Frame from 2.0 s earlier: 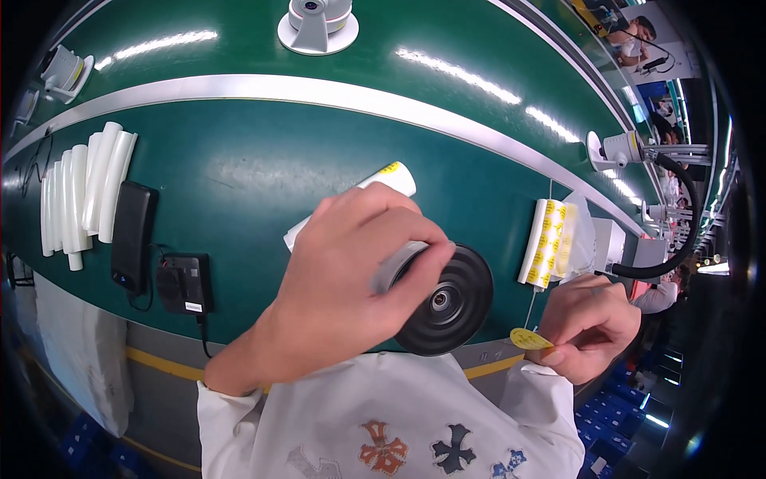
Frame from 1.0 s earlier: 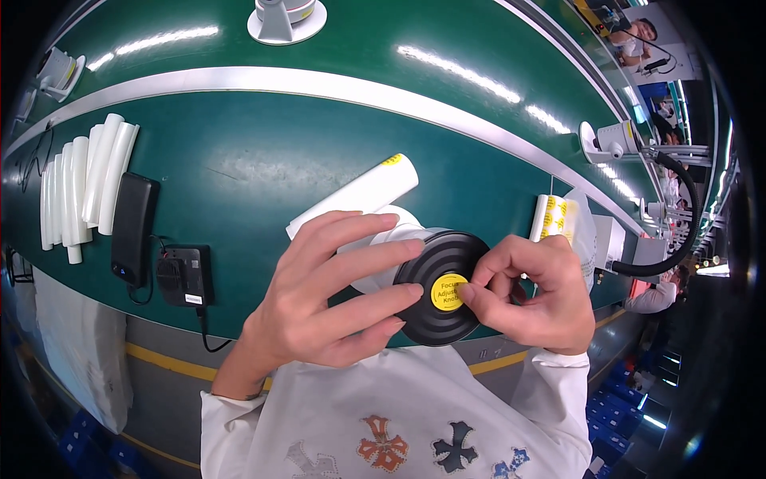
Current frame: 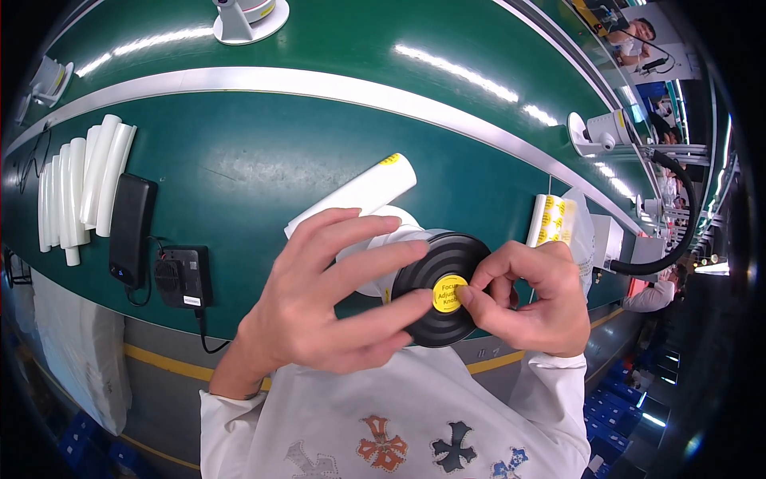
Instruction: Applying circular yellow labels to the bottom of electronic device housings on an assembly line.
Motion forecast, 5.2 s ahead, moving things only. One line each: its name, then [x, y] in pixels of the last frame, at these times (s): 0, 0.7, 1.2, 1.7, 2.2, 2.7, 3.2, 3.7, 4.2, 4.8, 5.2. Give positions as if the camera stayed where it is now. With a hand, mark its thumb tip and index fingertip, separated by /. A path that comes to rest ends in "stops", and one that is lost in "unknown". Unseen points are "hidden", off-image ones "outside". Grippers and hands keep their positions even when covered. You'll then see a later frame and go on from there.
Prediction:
white projector with black end and stand: [416, 275] [429, 275] [436, 274] [511, 285] [535, 330] [461, 294] [460, 276] [511, 97] [499, 19] stops
white projector with black end and stand: [601, 132] [601, 132] [601, 132] [601, 132] [601, 132] [601, 132] [601, 132] [601, 132] [601, 132] [549, 209] [427, 313]
curled white sheet of yellow labels: [352, 195] [352, 195] [352, 195] [352, 195] [352, 195] [352, 195] [352, 195] [352, 195] [335, 153] [354, 151] [433, 188]
round yellow label: [450, 293] [440, 282] [432, 281] [556, 279] [571, 294] hidden hidden hidden hidden hidden hidden
left hand: [402, 324]/[414, 298] [422, 339]/[443, 299] [417, 325]/[429, 287] [349, 308]/[334, 181] [326, 251]/[405, 197] [387, 229]/[389, 202] [402, 263]/[387, 184] [301, 156]/[304, 112] [318, 174]/[306, 137] [338, 175]/[329, 143] [380, 196]/[406, 174]
right hand: [469, 292]/[483, 289] [476, 261]/[485, 245] [477, 274]/[474, 221] [514, 307]/[483, 198] [557, 380]/[528, 191] [438, 303]/[418, 275] [429, 302]/[422, 250] [515, 95]/[525, 66] [510, 16]/[547, 4] [553, 247]/[611, 160] [434, 367]/[433, 303]

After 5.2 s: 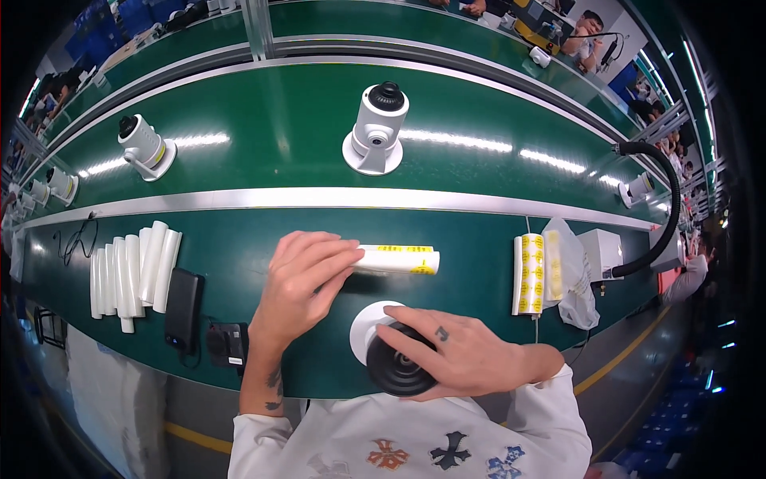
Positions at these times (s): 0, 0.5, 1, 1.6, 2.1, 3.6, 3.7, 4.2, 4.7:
curled white sheet of yellow labels: [377, 257] [391, 273] [340, 300] stops
round yellow label: hidden [438, 268] [422, 385] [423, 365] hidden [420, 369] stops
left hand: [346, 271]/[355, 253] [360, 285]/[373, 268] [330, 297]/[325, 264] [361, 362]/[363, 335] [379, 379]/[383, 360] [419, 395]/[417, 358] [417, 393]/[415, 359] [418, 401]/[420, 377] [408, 380]/[405, 367]
right hand: [416, 393]/[384, 333] [453, 282]/[453, 271] [446, 388]/[448, 381] [437, 358]/[443, 350] unknown

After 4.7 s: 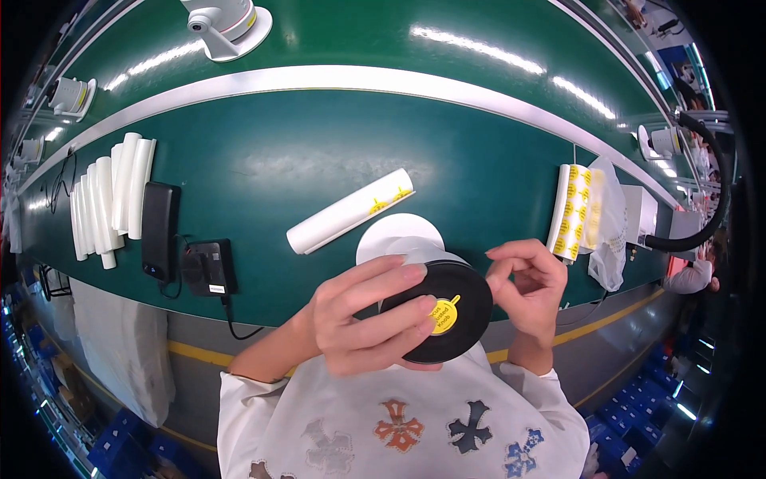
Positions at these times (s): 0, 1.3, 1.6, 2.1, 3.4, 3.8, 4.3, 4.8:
white projector with black end and stand: [423, 293] [461, 325] [441, 342] [453, 284] outside stops
curled white sheet of yellow labels: [351, 211] [351, 211] [351, 211] [351, 211] [351, 171] [438, 124] [423, 130] [433, 140]
round yellow label: [442, 316] hidden [558, 350] [405, 256] hidden hidden hidden hidden
left hand: [428, 329]/[429, 318] [328, 234]/[417, 191] [336, 202]/[420, 193] [407, 265]/[415, 192] [347, 207]/[334, 177] [430, 145]/[438, 134] [417, 154]/[424, 137] [407, 159]/[411, 134]
right hand: [485, 280]/[490, 250] [468, 388]/[541, 243] [465, 396]/[523, 260] [434, 318]/[461, 247] outside unknown

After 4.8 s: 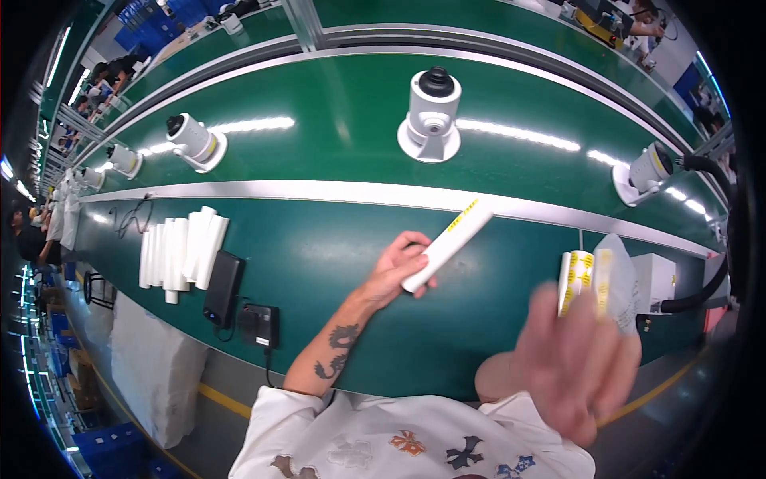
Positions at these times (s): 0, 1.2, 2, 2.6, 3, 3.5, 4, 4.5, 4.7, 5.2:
curled white sheet of yellow labels: [448, 244] [416, 256] [404, 267] [442, 240] [414, 253] [410, 248] [403, 252] [407, 252] [409, 253] [423, 252]
left hand: [425, 260]/[431, 239] [413, 258]/[410, 237] [409, 247]/[398, 231] [410, 251]/[415, 237] [422, 268]/[419, 242] [407, 261]/[412, 239] [417, 262]/[407, 238] [416, 263]/[412, 231] [419, 262]/[406, 236] [420, 271]/[411, 229]
right hand: [569, 396]/[583, 384] [449, 269]/[448, 251] [437, 295]/[421, 270] [451, 272]/[467, 242] [429, 290]/[443, 257] [442, 276]/[471, 241] [445, 279]/[453, 266] [440, 277]/[448, 265] [445, 275]/[453, 258] [442, 275]/[454, 254]

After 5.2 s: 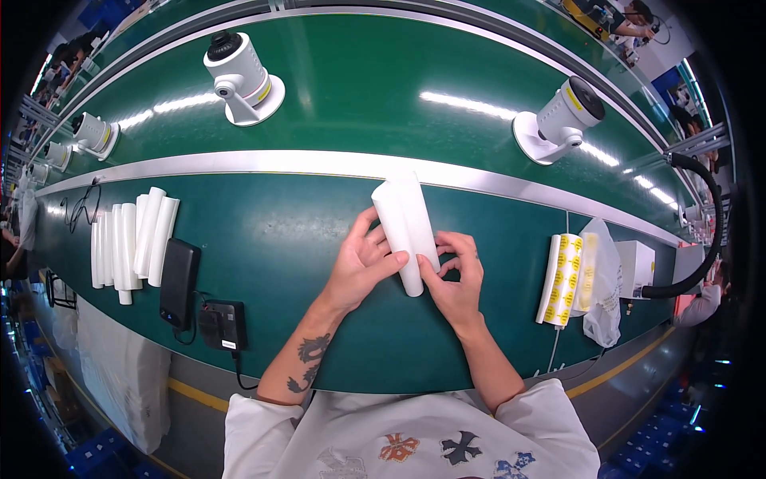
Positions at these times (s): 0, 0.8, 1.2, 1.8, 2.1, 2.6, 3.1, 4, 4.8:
white projector with black end and stand: [559, 120] [540, 112] [532, 125] [410, 340] stops
curled white sheet of yellow labels: [406, 232] [358, 234] [365, 228] [380, 216] [386, 210] [392, 210] [398, 219] [335, 277] [335, 277]
round yellow label: hidden hidden hidden hidden [432, 277] [435, 253] [431, 264] [428, 365] [435, 359]
left hand: [405, 256]/[392, 205] [365, 214]/[366, 204] [337, 193]/[368, 188] [356, 193]/[385, 172] [412, 192]/[407, 179] [442, 214]/[427, 195] [429, 240]/[435, 193] [362, 261]/[339, 225] [388, 379]/[405, 372]
right hand: [425, 256]/[440, 234] [529, 128]/[559, 132] [531, 146]/[541, 157] [440, 349]/[437, 315] [481, 302]/[479, 278] [445, 255]/[454, 241] [444, 255]/[449, 243] [448, 365]/[461, 361] [454, 354]/[466, 353]

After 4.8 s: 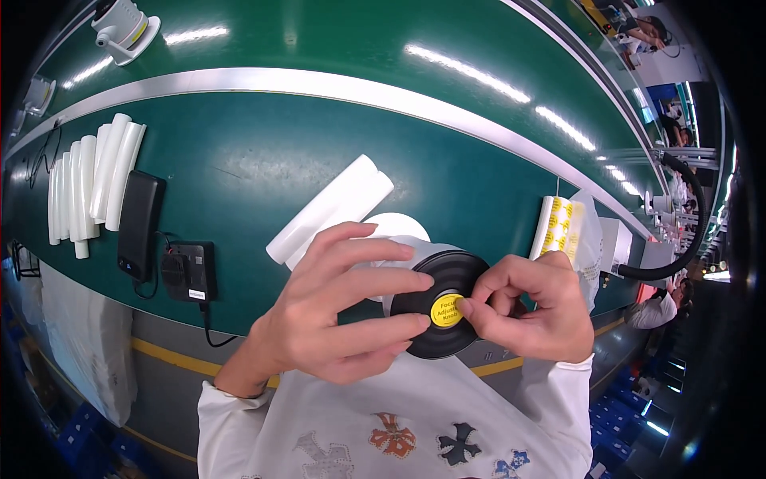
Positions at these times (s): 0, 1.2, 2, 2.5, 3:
white projector with black end and stand: [421, 287] [415, 286] [417, 289] [459, 275] [458, 286]
round yellow label: [448, 310] [447, 305] [436, 308] [464, 295] [492, 282]
left hand: [395, 334]/[418, 326] [425, 348]/[437, 317] [424, 353]/[430, 309] [369, 299]/[377, 178] [364, 227]/[407, 194]
right hand: [469, 306]/[482, 305] [467, 270]/[463, 235] [447, 325]/[433, 221] [511, 368]/[513, 211] [490, 330]/[458, 250]

